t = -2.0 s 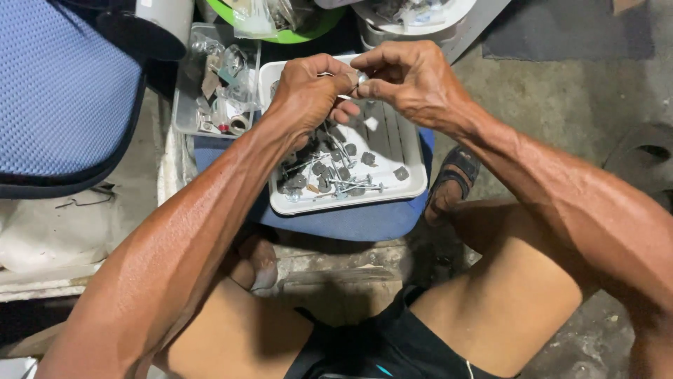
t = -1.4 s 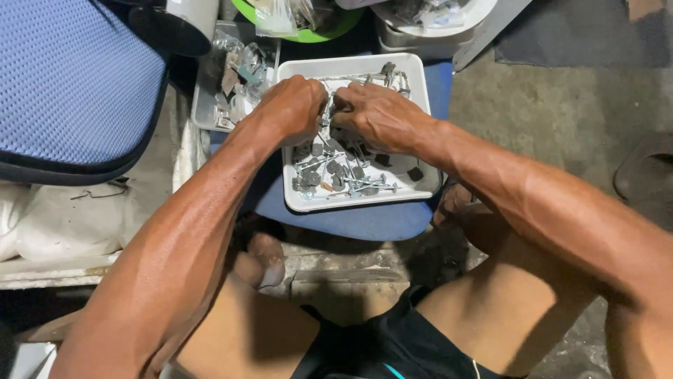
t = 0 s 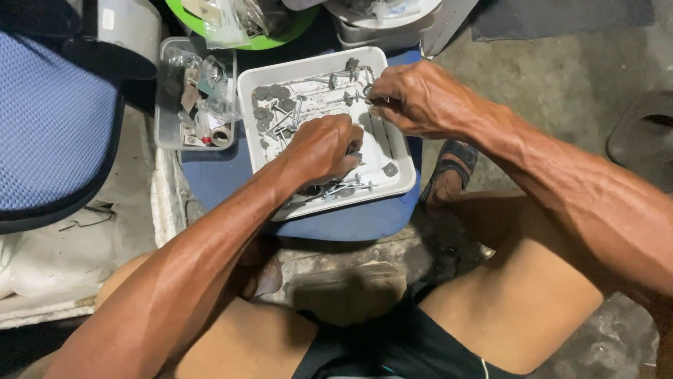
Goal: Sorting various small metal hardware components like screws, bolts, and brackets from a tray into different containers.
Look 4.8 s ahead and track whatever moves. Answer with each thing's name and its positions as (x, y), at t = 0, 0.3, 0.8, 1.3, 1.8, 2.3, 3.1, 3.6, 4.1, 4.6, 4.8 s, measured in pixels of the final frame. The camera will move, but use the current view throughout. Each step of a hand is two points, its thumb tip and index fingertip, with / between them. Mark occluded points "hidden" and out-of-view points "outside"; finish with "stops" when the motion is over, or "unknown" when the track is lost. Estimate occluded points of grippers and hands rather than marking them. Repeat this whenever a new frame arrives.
silver roofing nail: (371, 101) (367, 98) (355, 109) (343, 96) (350, 74) hidden hidden hidden hidden hidden hidden
dark grey round washer: hidden hidden (344, 101) (340, 95) (347, 74) hidden hidden hidden hidden hidden hidden
dark grey round washer: hidden hidden (340, 152) (340, 152) (340, 152) (340, 152) (340, 152) (336, 129) (331, 103) (338, 101) (344, 97)
left hand: (352, 158)/(347, 155) (351, 151)/(354, 148) (338, 111)/(345, 98) (336, 95)/(341, 95) (302, 100)/(308, 105) (272, 114)/(289, 113) (316, 99)/(313, 101) (336, 146)/(341, 148) (330, 104)/(330, 105) (335, 101)/(333, 102) (342, 95)/(342, 97)
right hand: (378, 102)/(377, 106) (375, 101)/(382, 113) (370, 115)/(376, 128) (346, 101)/(348, 82) (353, 75)/(347, 55) (342, 96)/(347, 97) (329, 99)/(329, 101) (361, 91)/(366, 86) (359, 103)/(358, 94) (357, 106)/(358, 102) (355, 107)/(351, 86)

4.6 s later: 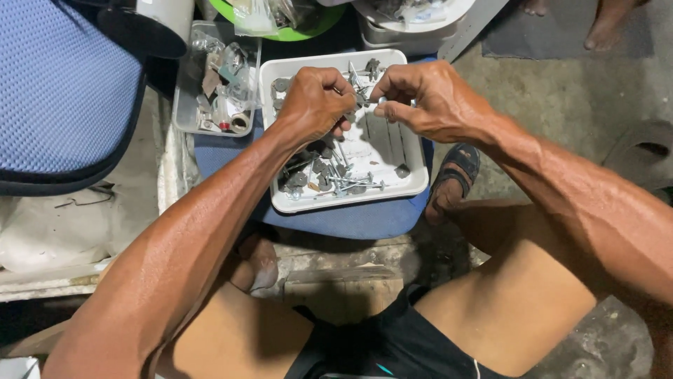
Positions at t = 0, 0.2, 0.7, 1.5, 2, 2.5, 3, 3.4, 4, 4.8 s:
silver roofing nail: hidden hidden hidden (360, 90) (363, 91) (369, 92) (360, 101) (361, 104) (366, 81) hidden
dark grey round washer: hidden hidden hidden hidden hidden hidden (337, 104) (350, 96) (362, 82) hidden
left hand: (354, 101)/(353, 101) (362, 96)/(363, 97) (294, 111)/(307, 134) (324, 111)/(331, 114) (315, 117)/(319, 118) (316, 120)/(321, 126) (334, 106)/(336, 96) (346, 97)/(349, 86) (357, 79)/(356, 55) (333, 86)/(337, 86)
right hand: (377, 107)/(378, 104) (374, 108)/(372, 87) (383, 74)/(385, 53) (368, 80)/(368, 80) (373, 87)/(372, 89) (377, 91)/(376, 92) (371, 107)/(370, 105) (369, 108)/(366, 107) (367, 86)/(370, 70) (372, 88)/(369, 84)

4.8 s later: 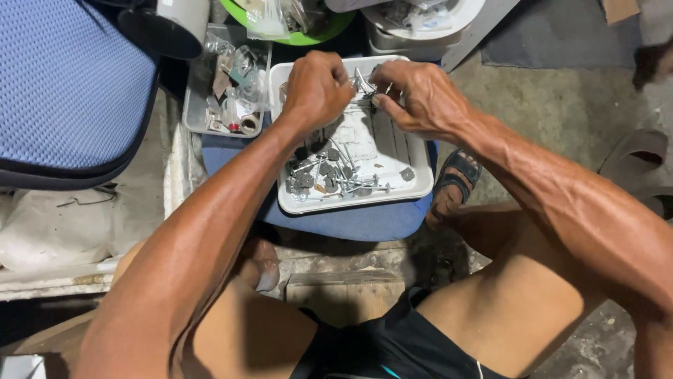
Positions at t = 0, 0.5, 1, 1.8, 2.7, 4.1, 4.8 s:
silver roofing nail: hidden hidden (388, 76) (365, 94) (380, 99) hidden hidden
dark grey round washer: hidden hidden hidden hidden hidden (315, 62) (356, 72)
left hand: (341, 90)/(345, 90) (373, 69)/(376, 74) (302, 91)/(314, 112) (349, 83)/(349, 88) (284, 88)/(301, 98) (312, 57)/(308, 58) (354, 68)/(349, 71)
right hand: (381, 92)/(377, 88) (390, 66)/(389, 62) (399, 76)/(396, 72) (375, 99)/(369, 94) (403, 106)/(396, 110) (311, 124)/(318, 122) (375, 67)/(373, 70)

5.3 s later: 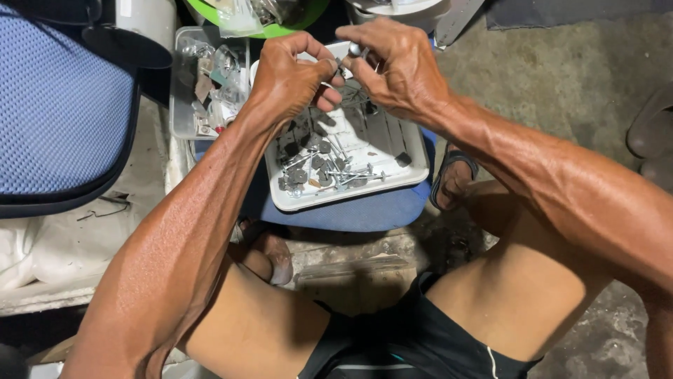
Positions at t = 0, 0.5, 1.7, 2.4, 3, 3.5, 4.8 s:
silver roofing nail: (355, 49) hidden (326, 60) (340, 83) (342, 80) hidden hidden
left hand: (334, 65)/(333, 65) (323, 58)/(324, 61) (306, 109)/(304, 106) (326, 85)/(323, 81) (343, 85)/(333, 80) (258, 103)/(283, 116) (388, 145)/(391, 136)
right hand: (355, 50)/(341, 30) (336, 62)/(324, 56) (333, 62)/(338, 62) (345, 88)/(350, 87) (336, 86)/(342, 65) (351, 79)/(356, 66) (378, 39)/(374, 39)

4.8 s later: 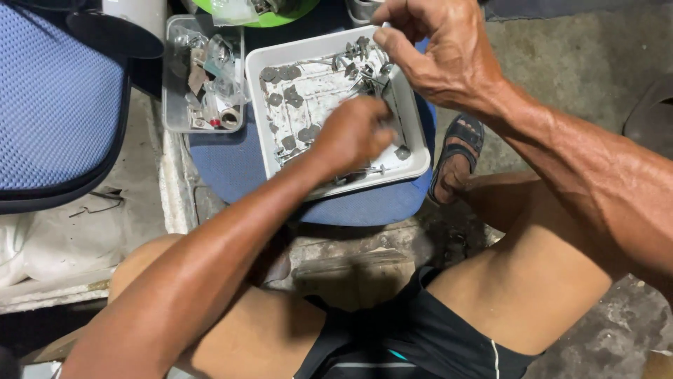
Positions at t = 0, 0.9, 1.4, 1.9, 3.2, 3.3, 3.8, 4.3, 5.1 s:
silver roofing nail: (382, 26) (359, 56) (342, 70) (348, 68) hidden hidden hidden hidden hidden
left hand: (391, 137)/(393, 128) (337, 59)/(333, 56) (332, 58)/(329, 62) (341, 62)/(342, 71) (296, 101)/(304, 103) (326, 137)/(315, 132) (319, 101)/(316, 105) (328, 103)/(324, 106) (311, 137)/(311, 138)
right hand: (383, 25)/(380, 26) (375, 54)/(365, 55) (352, 73)/(348, 70) (345, 90)/(338, 70) (363, 101)/(356, 110) (365, 105)/(357, 113) (356, 118)/(344, 115) (351, 116)/(342, 115) (356, 158)/(352, 155)

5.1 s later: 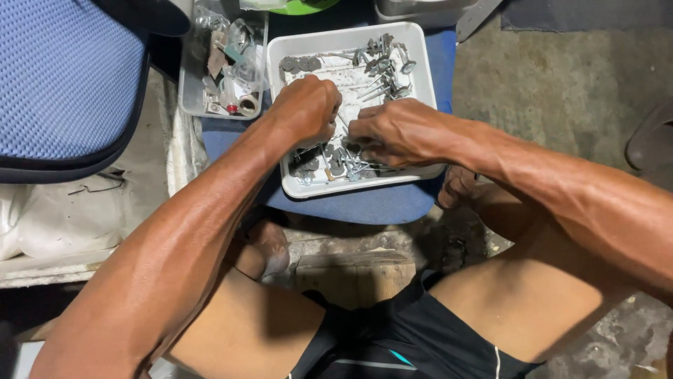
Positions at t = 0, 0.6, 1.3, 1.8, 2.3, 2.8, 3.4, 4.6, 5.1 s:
dark grey round washer: hidden (337, 100) (346, 95) (359, 100) hidden hidden hidden hidden hidden
silver roofing nail: hidden hidden hidden hidden hidden hidden (380, 119) (378, 94) (375, 96)
dark grey round washer: hidden hidden hidden hidden hidden hidden (364, 112) (374, 93) (372, 93)
left hand: (324, 130)/(324, 132) (332, 105)/(330, 103) (343, 99)/(339, 97) (359, 101)/(356, 102) (318, 131)/(317, 130) (333, 134)/(331, 138) (354, 118)/(359, 119) (364, 94)/(369, 93) (365, 91)/(368, 96)
right hand: (371, 155)/(368, 152) (374, 109)/(364, 112) (372, 110)/(361, 114) (371, 98)/(375, 101) (374, 150)/(375, 151) (401, 168)/(390, 162) (392, 125)/(398, 132) (388, 96)/(384, 97) (371, 102)/(395, 94)

